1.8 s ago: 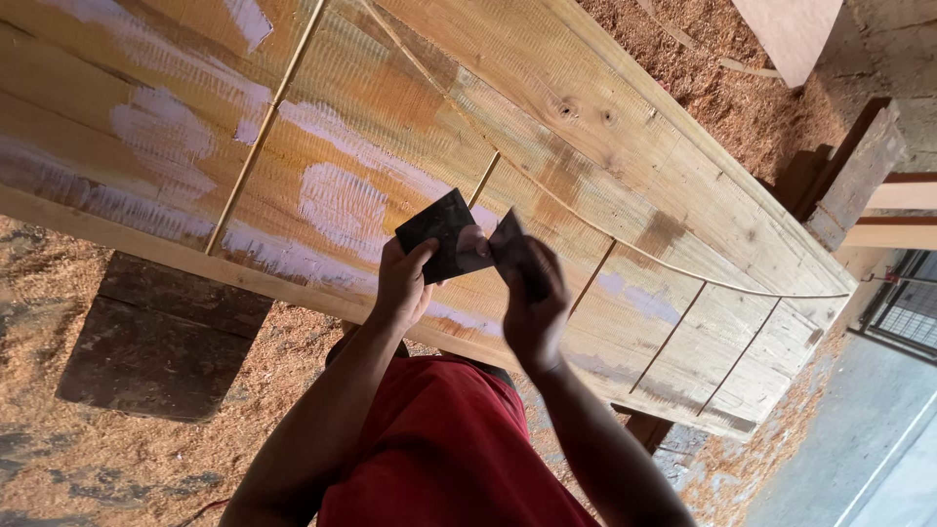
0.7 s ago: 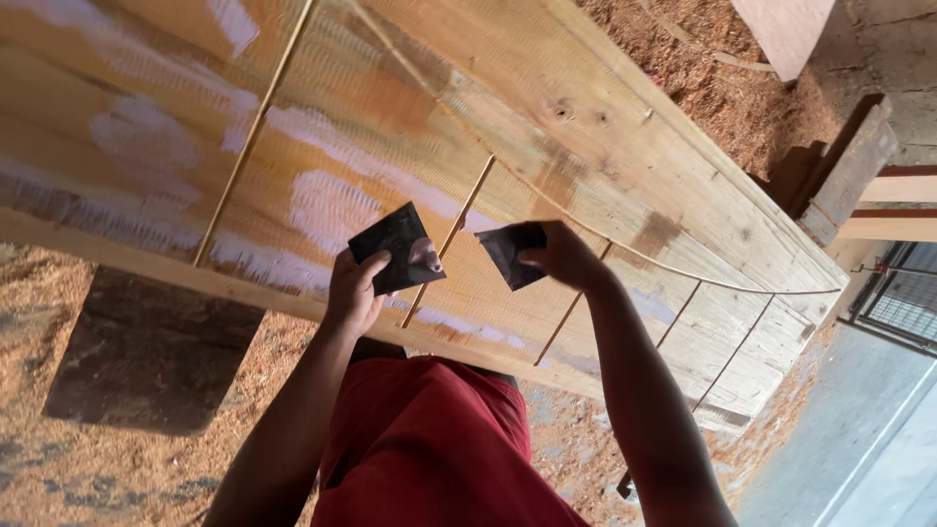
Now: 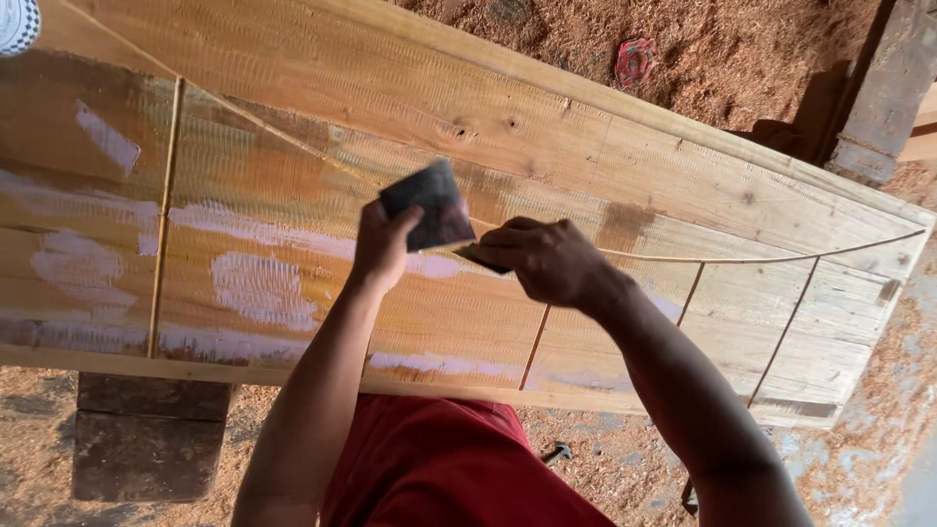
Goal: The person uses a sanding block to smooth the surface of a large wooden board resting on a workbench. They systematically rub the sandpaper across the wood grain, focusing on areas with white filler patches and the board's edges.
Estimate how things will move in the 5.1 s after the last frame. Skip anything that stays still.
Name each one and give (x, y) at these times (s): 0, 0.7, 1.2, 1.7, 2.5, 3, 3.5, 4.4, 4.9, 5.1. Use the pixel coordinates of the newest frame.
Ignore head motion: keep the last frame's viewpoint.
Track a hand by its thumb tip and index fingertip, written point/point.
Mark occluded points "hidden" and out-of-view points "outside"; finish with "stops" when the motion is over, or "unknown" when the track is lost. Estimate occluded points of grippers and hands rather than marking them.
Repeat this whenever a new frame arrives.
square metal putty plate with pink filler: (427, 208) (383, 241) (400, 233) (425, 234) (453, 223) (432, 240) (426, 259) (385, 242) (336, 200) (285, 163)
dark metal putty scraper: (485, 258) (475, 128) (514, 157) (550, 123) (566, 126) (520, 115) (543, 200) (460, 140) (360, 220) (390, 204)
left hand: (421, 207)/(427, 198) (373, 246)/(370, 232) (388, 239)/(390, 229) (414, 236)/(419, 224) (443, 227)/(447, 213) (422, 241)/(426, 228) (415, 260)/(419, 248) (374, 247)/(379, 236) (334, 204)/(348, 202) (277, 175)/(288, 164)
right hand: (515, 251)/(476, 248) (491, 145)/(469, 130) (533, 164)/(514, 155) (565, 122)/(531, 108) (569, 145)/(558, 125) (550, 127)/(527, 112) (556, 203)/(534, 190) (481, 162)/(458, 148) (386, 222)/(352, 221) (408, 204)/(380, 203)

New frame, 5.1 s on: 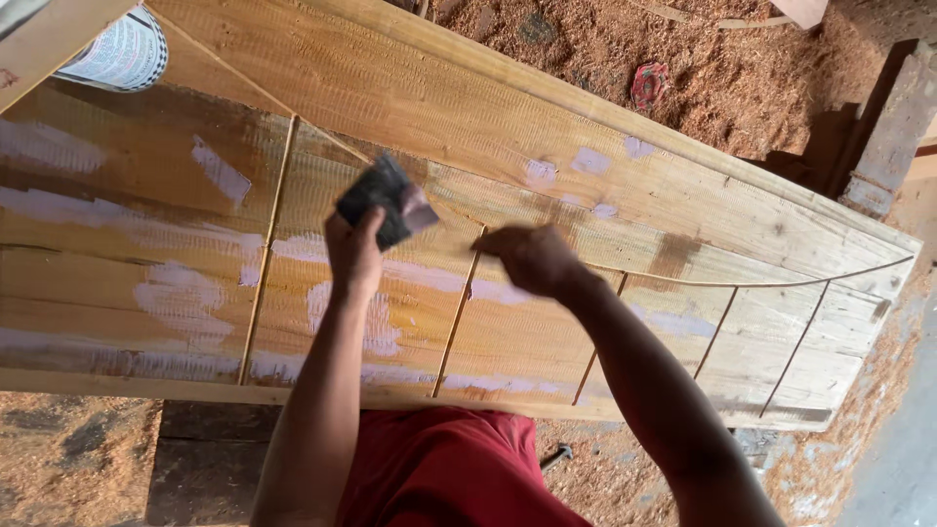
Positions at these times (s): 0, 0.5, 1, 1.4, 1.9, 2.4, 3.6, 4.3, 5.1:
square metal putty plate with pink filler: (388, 202) (401, 270) (419, 281) (408, 283) (370, 279) (352, 281) (378, 272) (393, 255) (610, 349)
dark metal putty scraper: (485, 243) (531, 203) (563, 207) (469, 193) (389, 159) (345, 157) (436, 171) (479, 202) (662, 403)
left hand: (382, 214)/(389, 203) (392, 276)/(398, 270) (413, 286)/(420, 283) (402, 290)/(407, 286) (363, 286)/(369, 278) (345, 287)/(351, 278) (370, 277)/(376, 272) (383, 256)/(388, 248) (604, 345)/(606, 347)
right hand: (502, 244)/(474, 241) (551, 209)/(528, 196) (578, 221)/(553, 203) (482, 198)/(461, 177) (410, 185)/(390, 160) (366, 178)/(350, 159) (439, 188)/(429, 171) (492, 215)/(478, 196) (668, 407)/(677, 393)

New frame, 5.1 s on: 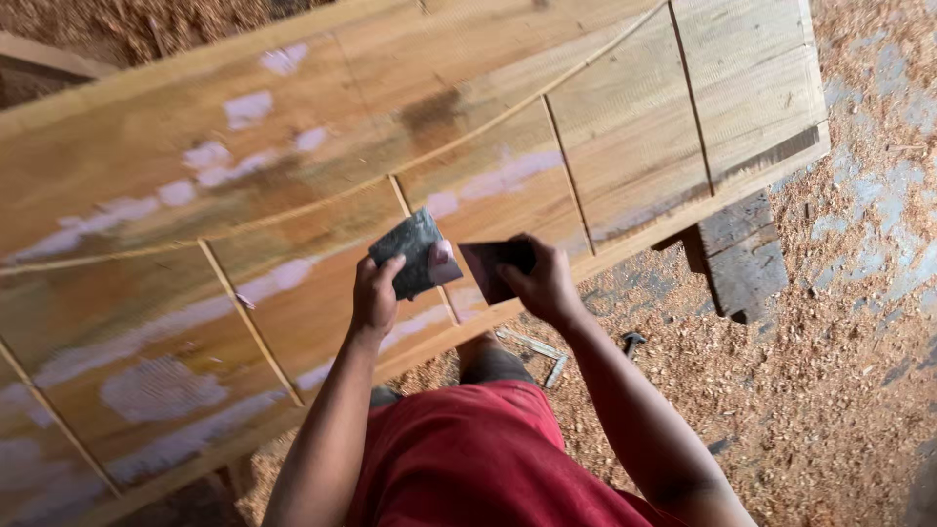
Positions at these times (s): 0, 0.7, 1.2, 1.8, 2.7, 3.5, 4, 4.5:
square metal putty plate with pink filler: (416, 255) (362, 208) (340, 248) (337, 243) (355, 241) (342, 245) (377, 229) (431, 204)
dark metal putty scraper: (495, 269) (449, 230) (386, 169) (355, 103) (380, 91) (382, 131) (446, 98) (512, 65)
left hand: (401, 257)/(413, 256) (356, 217)/(364, 214) (327, 256)/(335, 251) (325, 252)/(331, 246) (342, 248)/(351, 243) (331, 253)/(340, 249) (364, 235)/(373, 233) (419, 208)/(427, 203)
right hand: (500, 270)/(507, 249) (451, 230)/(445, 227) (379, 165)/(371, 166) (367, 99)/(343, 96) (389, 94)/(358, 103) (396, 111)/(374, 118) (455, 102)/(431, 104) (532, 84)/(497, 77)

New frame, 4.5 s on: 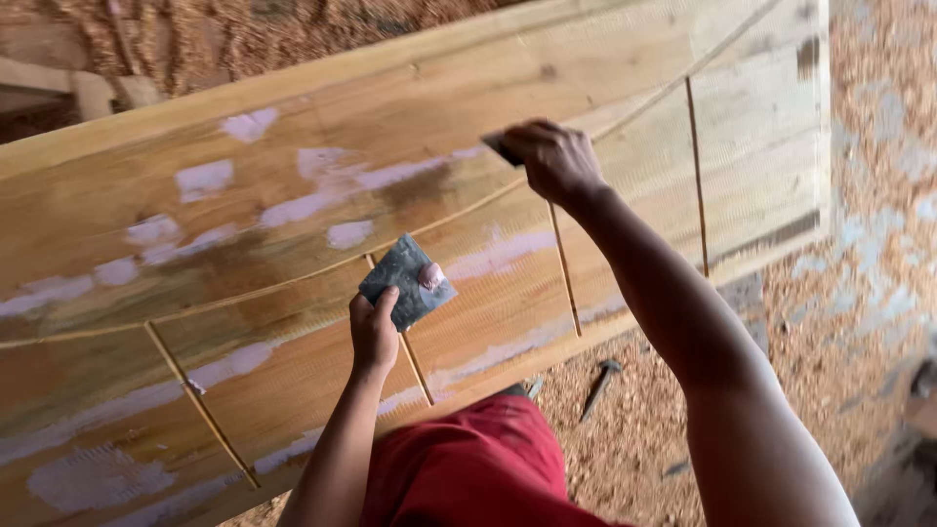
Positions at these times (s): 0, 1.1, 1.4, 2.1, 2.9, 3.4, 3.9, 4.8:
square metal putty plate with pink filler: (407, 284) (448, 269) (477, 231) (481, 248) (550, 196) (569, 192) (601, 163) (572, 185)
dark metal putty scraper: (505, 145) (522, 147) (526, 147) (562, 138) (612, 121) (644, 97) (693, 147) (630, 99)
left hand: (393, 289)/(402, 281) (506, 269)/(499, 262) (465, 243)/(461, 226) (465, 252)/(470, 249) (539, 204)/(540, 196) (559, 198)/(558, 191) (591, 166)/(594, 168) (561, 191)/(561, 190)
right hand: (525, 167)/(487, 157) (470, 164)/(458, 159) (535, 164)/(525, 158) (586, 132)/(559, 132) (621, 116)/(600, 106) (658, 104)/(643, 100) (712, 137)/(683, 140) (648, 98)/(627, 106)

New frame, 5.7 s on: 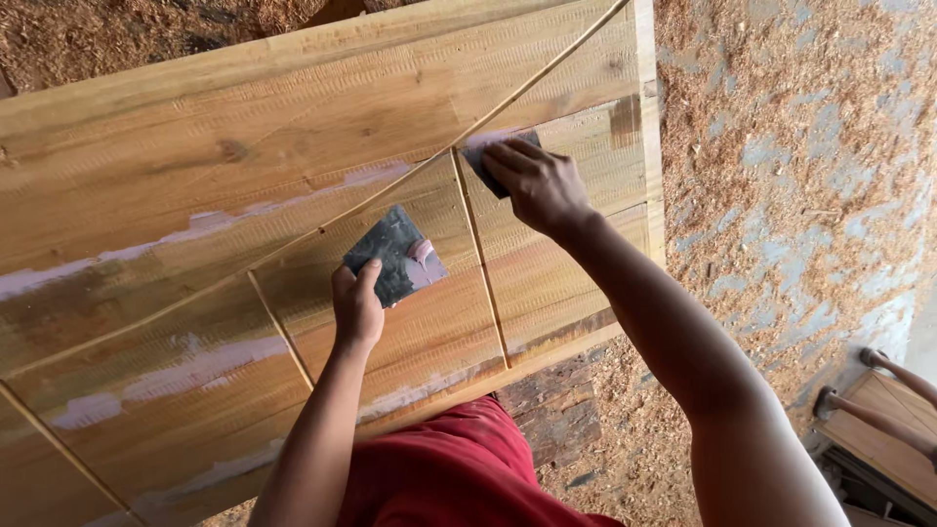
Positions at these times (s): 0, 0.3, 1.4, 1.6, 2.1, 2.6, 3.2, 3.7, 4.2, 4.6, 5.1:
square metal putty plate with pink filler: (395, 256) (408, 249) (469, 246) (463, 258) (435, 278) (431, 279) (412, 282) (351, 301) (275, 364) (272, 408) (278, 409)
dark metal putty scraper: (498, 161) (533, 145) (648, 99) (591, 102) (536, 157) (553, 151) (562, 186) (531, 273) (369, 328) (344, 341) (328, 361)
left hand: (376, 259)/(386, 263) (389, 253)/(399, 257) (450, 250)/(460, 248) (444, 262)/(451, 259) (416, 280)/(424, 274) (411, 282)/(416, 277) (390, 289)/(400, 281) (326, 312)/(336, 301) (247, 380)/(257, 362) (248, 422)/(258, 410) (255, 418)/(265, 409)
right hand: (508, 155)/(485, 152) (536, 138)/(518, 133) (654, 107)/(637, 109) (604, 118)/(594, 109) (545, 152)/(518, 151) (563, 173)/(554, 155) (565, 196)/(553, 181) (536, 273)/(524, 263) (388, 338)/(357, 325) (357, 349)/(321, 344) (334, 361)/(308, 351)

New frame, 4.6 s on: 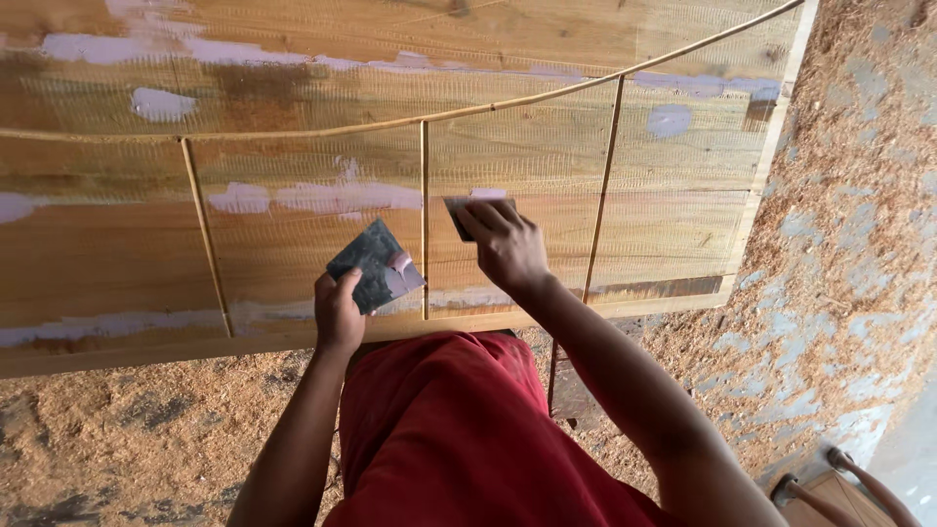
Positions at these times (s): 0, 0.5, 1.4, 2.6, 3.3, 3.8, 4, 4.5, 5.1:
square metal putty plate with pink filler: (376, 266) (380, 269) (412, 255) (482, 236) (483, 208) (462, 248) (450, 246) (416, 230) (411, 217)
dark metal putty scraper: (474, 217) (455, 229) (514, 218) (565, 235) (591, 201) (578, 192) (540, 205) (529, 136) (511, 97)
left hand: (354, 270)/(363, 265) (360, 270)/(368, 266) (392, 254)/(403, 253) (466, 230)/(476, 232) (468, 204)/(461, 227) (447, 245)/(452, 254) (435, 241)/(440, 248) (400, 228)/(411, 223) (395, 220)/(405, 222)
right hand: (482, 229)/(454, 212) (460, 231)/(442, 214) (520, 222)/(505, 205) (568, 246)/(554, 229) (602, 212)/(588, 197) (590, 216)/(579, 194) (562, 210)/(547, 194) (555, 131)/(528, 123) (532, 109)/(517, 91)

